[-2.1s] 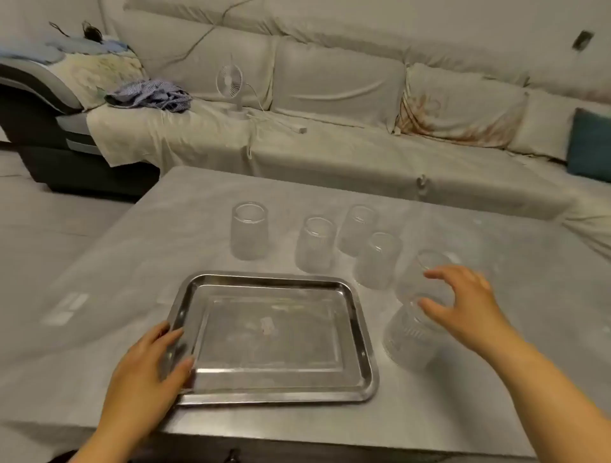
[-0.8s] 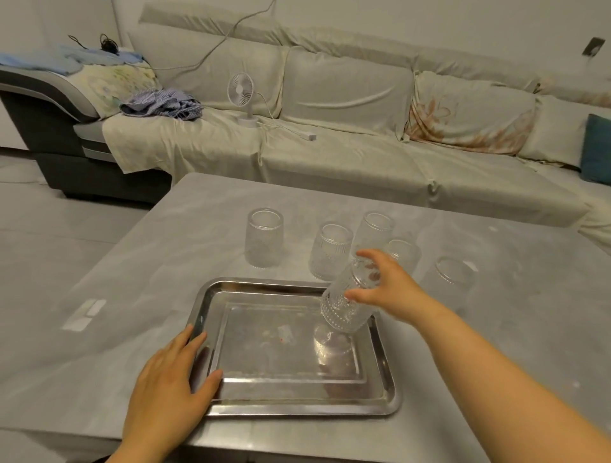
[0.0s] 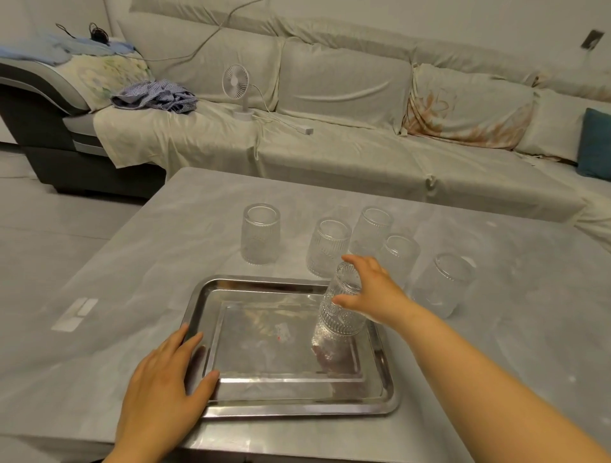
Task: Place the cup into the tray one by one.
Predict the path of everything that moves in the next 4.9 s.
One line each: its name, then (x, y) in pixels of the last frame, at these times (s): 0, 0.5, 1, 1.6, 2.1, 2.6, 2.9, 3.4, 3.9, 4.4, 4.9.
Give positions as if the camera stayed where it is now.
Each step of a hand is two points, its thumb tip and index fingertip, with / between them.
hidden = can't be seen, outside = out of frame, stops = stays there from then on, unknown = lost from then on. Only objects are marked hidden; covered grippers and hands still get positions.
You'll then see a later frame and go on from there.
ribbed clear glass cup: (328, 247) (328, 247) (324, 247) (308, 238) (282, 292) (285, 297) stops
ribbed clear glass cup: (261, 233) (261, 233) (261, 233) (261, 233) (261, 233) (261, 233) (261, 233) (256, 236) (228, 235) (221, 297) (228, 292)
left hand: (224, 368)/(202, 328) (200, 362)/(185, 331) (214, 356)/(190, 323) (205, 355)/(189, 324) (205, 357)/(190, 326) (204, 354)/(187, 320) (187, 345)/(176, 309) (183, 335)/(172, 301) (183, 342)/(178, 308) (182, 345)/(179, 315) (187, 354)/(180, 322)
right hand: (329, 296)/(339, 251) (329, 251)/(344, 223) (311, 244)/(328, 213) (299, 240)/(310, 199) (274, 299)/(272, 245) (266, 291)/(273, 245) (265, 239)/(267, 215) (241, 227)/(251, 197) (220, 235)/(221, 194) (211, 299)/(199, 253) (228, 282)/(230, 229)

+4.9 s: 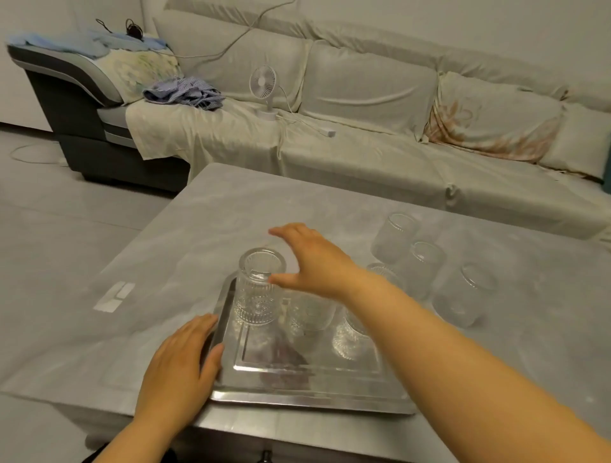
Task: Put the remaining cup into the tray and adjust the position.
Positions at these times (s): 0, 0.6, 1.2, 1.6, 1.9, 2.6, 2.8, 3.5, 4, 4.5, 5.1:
ribbed clear glass cup: (465, 295) (466, 294) (483, 280) (420, 353) (385, 358) (388, 352) stops
ribbed clear glass cup: (420, 268) (420, 268) (420, 268) (420, 268) (420, 268) (420, 268) (416, 269) (423, 249) (335, 306) (305, 349) (313, 346)
left hand: (221, 342)/(214, 311) (271, 375)/(262, 374) (266, 373)/(259, 379) (264, 371)/(256, 372) (264, 377)/(257, 379) (238, 346)/(238, 320) (239, 347)/(239, 322) (238, 344)/(238, 320) (236, 343)/(235, 317) (236, 342)/(236, 316) (234, 341)/(226, 311)
right hand: (266, 276)/(268, 224) (454, 282)/(480, 263) (470, 272)/(506, 247) (404, 349)/(420, 298) (372, 357)/(383, 305) (416, 270)/(434, 245) (401, 258)/(425, 232) (409, 247)/(435, 213) (332, 337)/(330, 248) (296, 362)/(285, 297) (352, 262)/(353, 235)

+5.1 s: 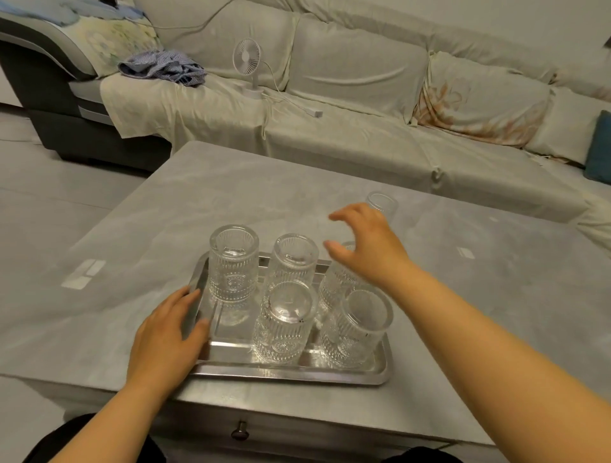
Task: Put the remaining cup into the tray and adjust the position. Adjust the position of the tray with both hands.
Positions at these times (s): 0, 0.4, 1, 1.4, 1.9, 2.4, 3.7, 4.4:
ribbed clear glass cup: (234, 263) (234, 263) (234, 263) (234, 263) (234, 263) (234, 263) (237, 255) (257, 258)
ribbed clear glass cup: (378, 210) (370, 216) (368, 217) (360, 181) (224, 270) (211, 319) (227, 312) (243, 318)
left hand: (206, 317)/(199, 288) (209, 322)/(199, 289) (216, 316)/(204, 289) (189, 311)/(192, 289) (160, 329)/(171, 305) (161, 328)/(178, 305) (216, 249)/(227, 239) (231, 264)/(242, 245)
right hand: (324, 239)/(327, 212) (360, 213)/(383, 188) (362, 206)/(380, 186) (354, 174)/(377, 138) (214, 276)/(219, 207) (199, 325)/(197, 263) (392, 334)/(383, 317) (392, 334)/(381, 320)

